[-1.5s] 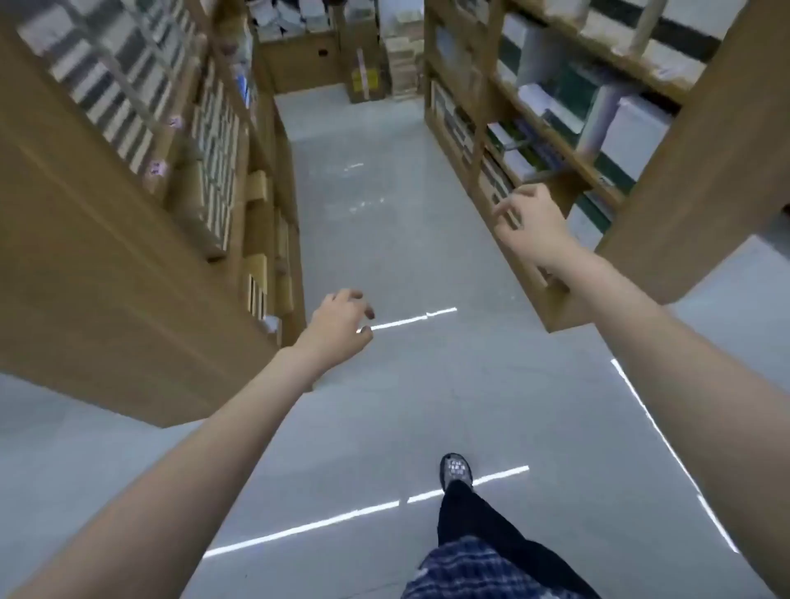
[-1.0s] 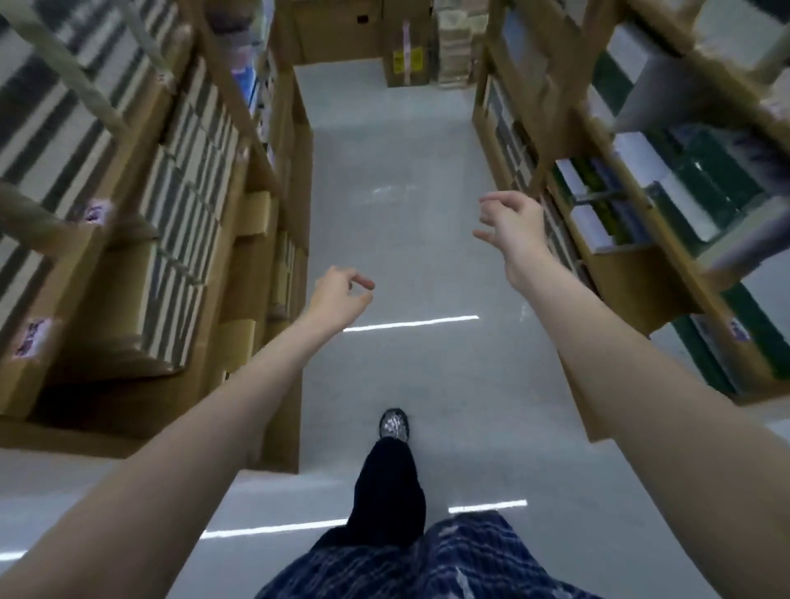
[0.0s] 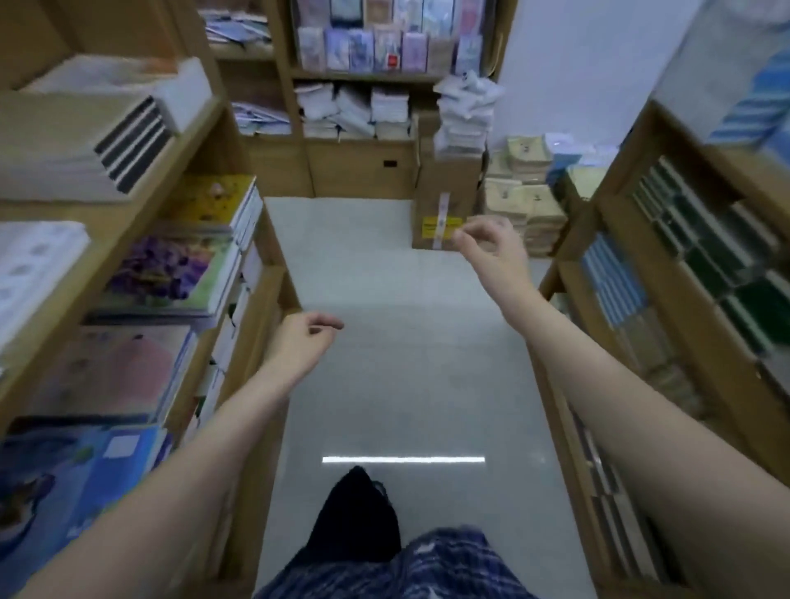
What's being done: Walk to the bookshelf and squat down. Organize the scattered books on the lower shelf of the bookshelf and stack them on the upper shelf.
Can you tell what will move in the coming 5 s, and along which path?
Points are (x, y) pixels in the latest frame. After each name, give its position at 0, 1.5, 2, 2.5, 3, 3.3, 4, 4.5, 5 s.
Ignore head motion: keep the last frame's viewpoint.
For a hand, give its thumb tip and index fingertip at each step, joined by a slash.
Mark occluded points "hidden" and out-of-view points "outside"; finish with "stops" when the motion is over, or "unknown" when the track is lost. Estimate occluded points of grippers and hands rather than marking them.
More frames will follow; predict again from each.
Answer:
hot-air balloon cover notebook: hidden (108, 25) (108, 25) (108, 25) (108, 25) (108, 25) (110, 31) (132, 89) (179, 124)
left hand: (329, 327)/(345, 323) (216, 35)/(221, 39) (130, 39)/(137, 42) (87, 21)/(93, 24) (59, 30)/(64, 29) (55, 26)/(61, 28) (75, 27)/(81, 28) (106, 88)/(101, 82) (158, 120)/(155, 114)
right hand: (452, 239)/(453, 244) (264, 4)/(267, 6) (183, 22)/(186, 24) (143, 17)/(145, 19) (121, 39)/(126, 41) (102, 30)/(115, 29) (113, 29)/(118, 27) (135, 82)/(136, 81) (180, 111)/(178, 110)

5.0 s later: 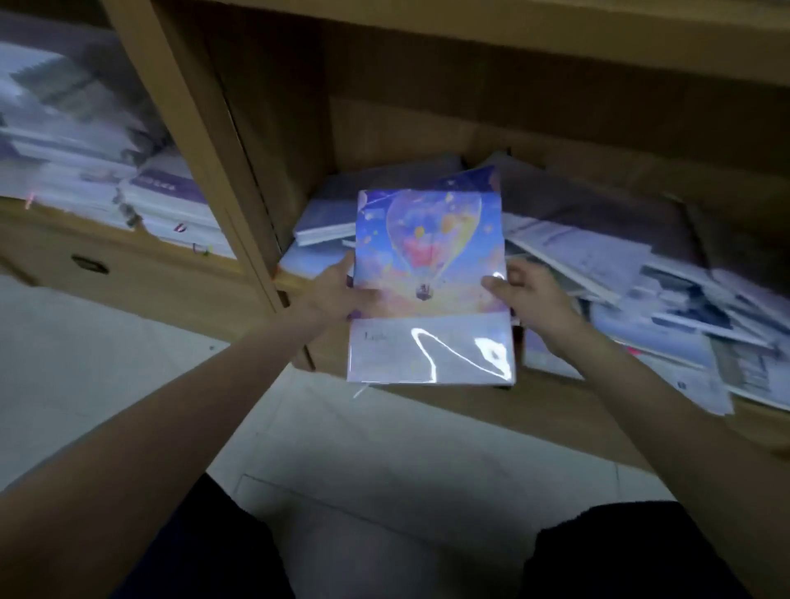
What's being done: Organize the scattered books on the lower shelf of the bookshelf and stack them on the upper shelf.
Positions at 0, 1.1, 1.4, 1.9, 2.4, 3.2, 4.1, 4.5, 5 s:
hot-air balloon cover notebook: (430, 287) (480, 241) (498, 219) (528, 225) (588, 221) (541, 227) (460, 236) (424, 233) (362, 199)
purple notebook and Fantasy notebook pair: (339, 207) (339, 207) (339, 207) (395, 195) (416, 164) (345, 209) (337, 251) (316, 245) (297, 200)
left hand: (381, 292)/(369, 254) (361, 299)/(366, 276) (349, 250)/(354, 206) (333, 223)/(349, 192) (362, 165)/(350, 145) (350, 149)/(327, 153) (353, 282)/(305, 240) (337, 318)/(333, 246) (308, 246)/(293, 211)
right hand: (481, 280)/(477, 280) (535, 269)/(557, 219) (552, 226)/(583, 191) (584, 240)/(608, 214) (654, 243)/(678, 218) (616, 241)/(647, 199) (435, 250)/(476, 215) (424, 227)/(456, 183) (386, 163)/(384, 165)

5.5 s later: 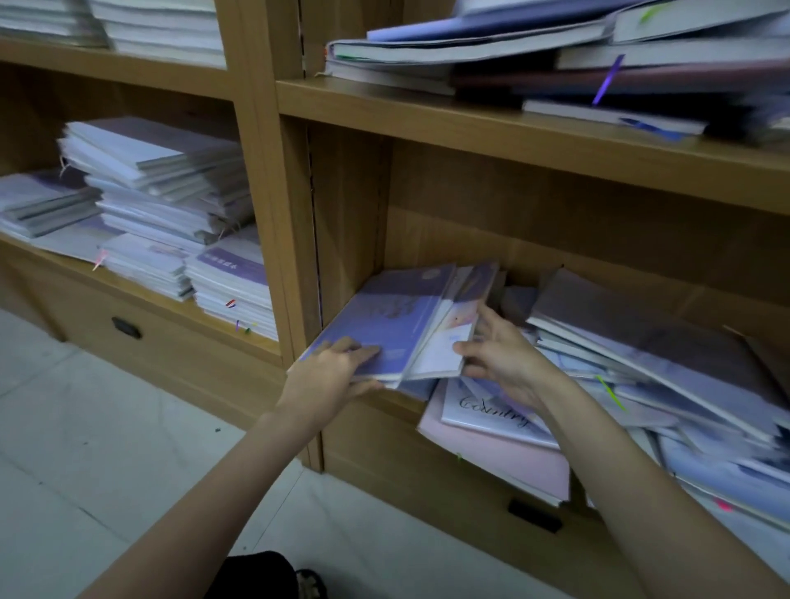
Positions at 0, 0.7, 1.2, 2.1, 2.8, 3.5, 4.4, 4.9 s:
hot-air balloon cover notebook: (451, 327) (400, 270) (377, 252) (481, 325) stops
purple notebook and Fantasy notebook pair: (383, 321) (376, 278) (358, 252) (393, 327) stops
gray notebook with yellow ribbon: (426, 303) (426, 303) (439, 299) (549, 346) (647, 262) outside (411, 1) (401, 6)
left hand: (386, 373)/(381, 332) (367, 303)/(346, 280) (349, 298)/(319, 257) (410, 361)/(426, 323) (518, 282)/(534, 194) outside (359, 89)/outside (402, 45)/outside
right hand: (453, 345)/(456, 310) (426, 267)/(429, 240) (414, 349)/(427, 312) (629, 354)/(612, 346) outside unknown

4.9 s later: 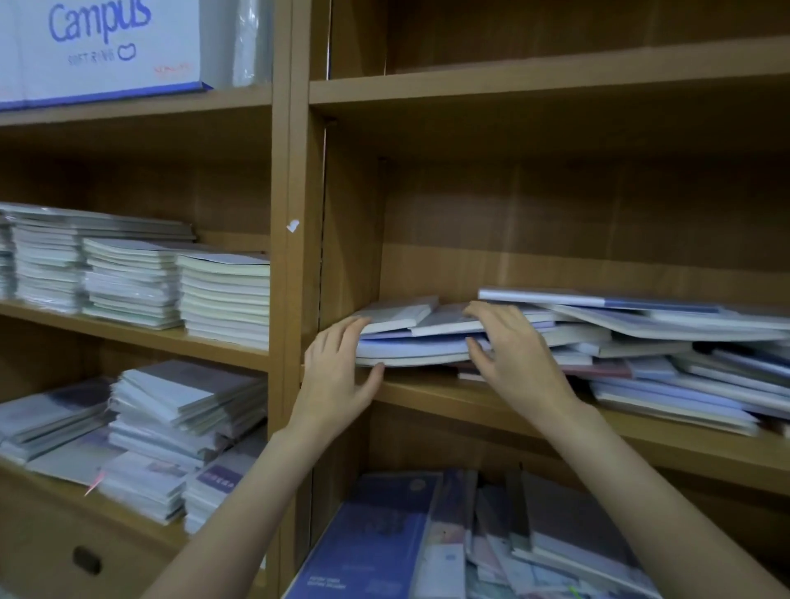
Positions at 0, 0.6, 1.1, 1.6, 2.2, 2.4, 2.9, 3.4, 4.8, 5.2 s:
white calligraphy notebook with purple band: (642, 324) (660, 312) (663, 288) (780, 580) outside outside (393, 572) (368, 572) (380, 529) (380, 529)
left hand: (383, 360)/(369, 313) (522, 360)/(519, 313) (511, 362)/(501, 306) (480, 454)/(499, 450) outside outside outside/(362, 587) outside/(394, 590) outside/(415, 548) (553, 593)/(540, 539)
right hand: (468, 334)/(461, 306) (671, 315)/(640, 297) (716, 268)/(684, 251) outside outside outside outside/(432, 593) outside/(420, 597) outside/(522, 590) outside/(677, 563)

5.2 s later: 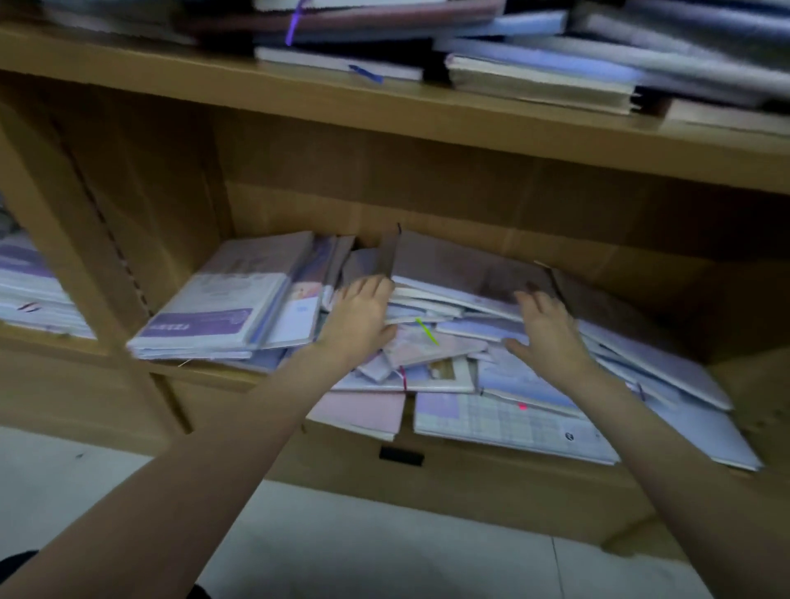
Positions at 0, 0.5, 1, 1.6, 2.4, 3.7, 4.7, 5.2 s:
white notebook with faint purple print: (469, 272) (504, 284) (486, 297) (445, 304) (410, 352) (234, 318) hidden hidden
lilac notebook with picture collage: (642, 340) (642, 340) (642, 340) (597, 305) (455, 304) (253, 272) (218, 289) (218, 289)
plain pale lavender notebook: hidden hidden hidden hidden (538, 298) (538, 298) (538, 298) (518, 298)
left hand: (396, 322)/(392, 281) (396, 322)/(383, 277) (380, 306)/(402, 289) (353, 336)/(377, 304) (380, 359)/(381, 317) (165, 303)/(163, 290) (316, 312)/(325, 277) (385, 315)/(389, 284)
right hand: (505, 332)/(517, 288) (582, 311)/(572, 297) (571, 347)/(568, 332) (640, 323)/(634, 326) (453, 381)/(448, 337) (281, 301)/(293, 276) (464, 306)/(469, 285) (522, 305)/(515, 304)

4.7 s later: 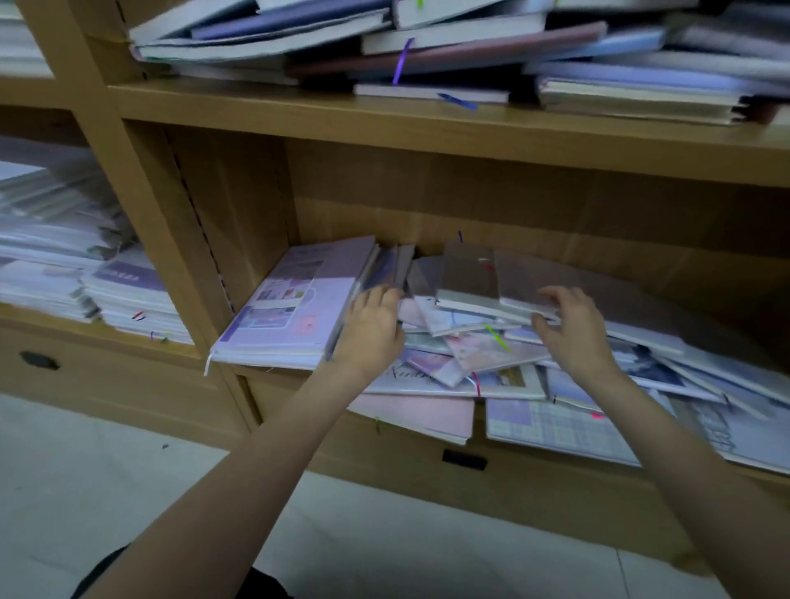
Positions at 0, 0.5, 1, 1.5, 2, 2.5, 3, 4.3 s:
plain pale lavender notebook: (586, 299) (577, 302) (586, 335) (599, 346) (528, 312) (534, 314) (495, 295) (558, 371)
blue sky cover notebook: (728, 352) (728, 352) (728, 352) (728, 352) (728, 352) (700, 272) (574, 318) (536, 301)
landscape cover notebook with pink ribbon: hidden hidden hidden hidden hidden outside outside (724, 355)
left hand: (393, 321)/(399, 288) (455, 323)/(458, 293) (510, 349)/(506, 306) (548, 369)/(551, 362) (487, 357)/(505, 328) (482, 362)/(505, 329) (509, 342)/(489, 300) (534, 352)/(534, 308)
right hand: (536, 315)/(539, 293) (594, 313)/(584, 311) (669, 373)/(690, 353) (695, 409)/(721, 358) (662, 348)/(669, 337) (751, 298)/(748, 311) (622, 393)/(627, 344) (750, 382)/(731, 367)

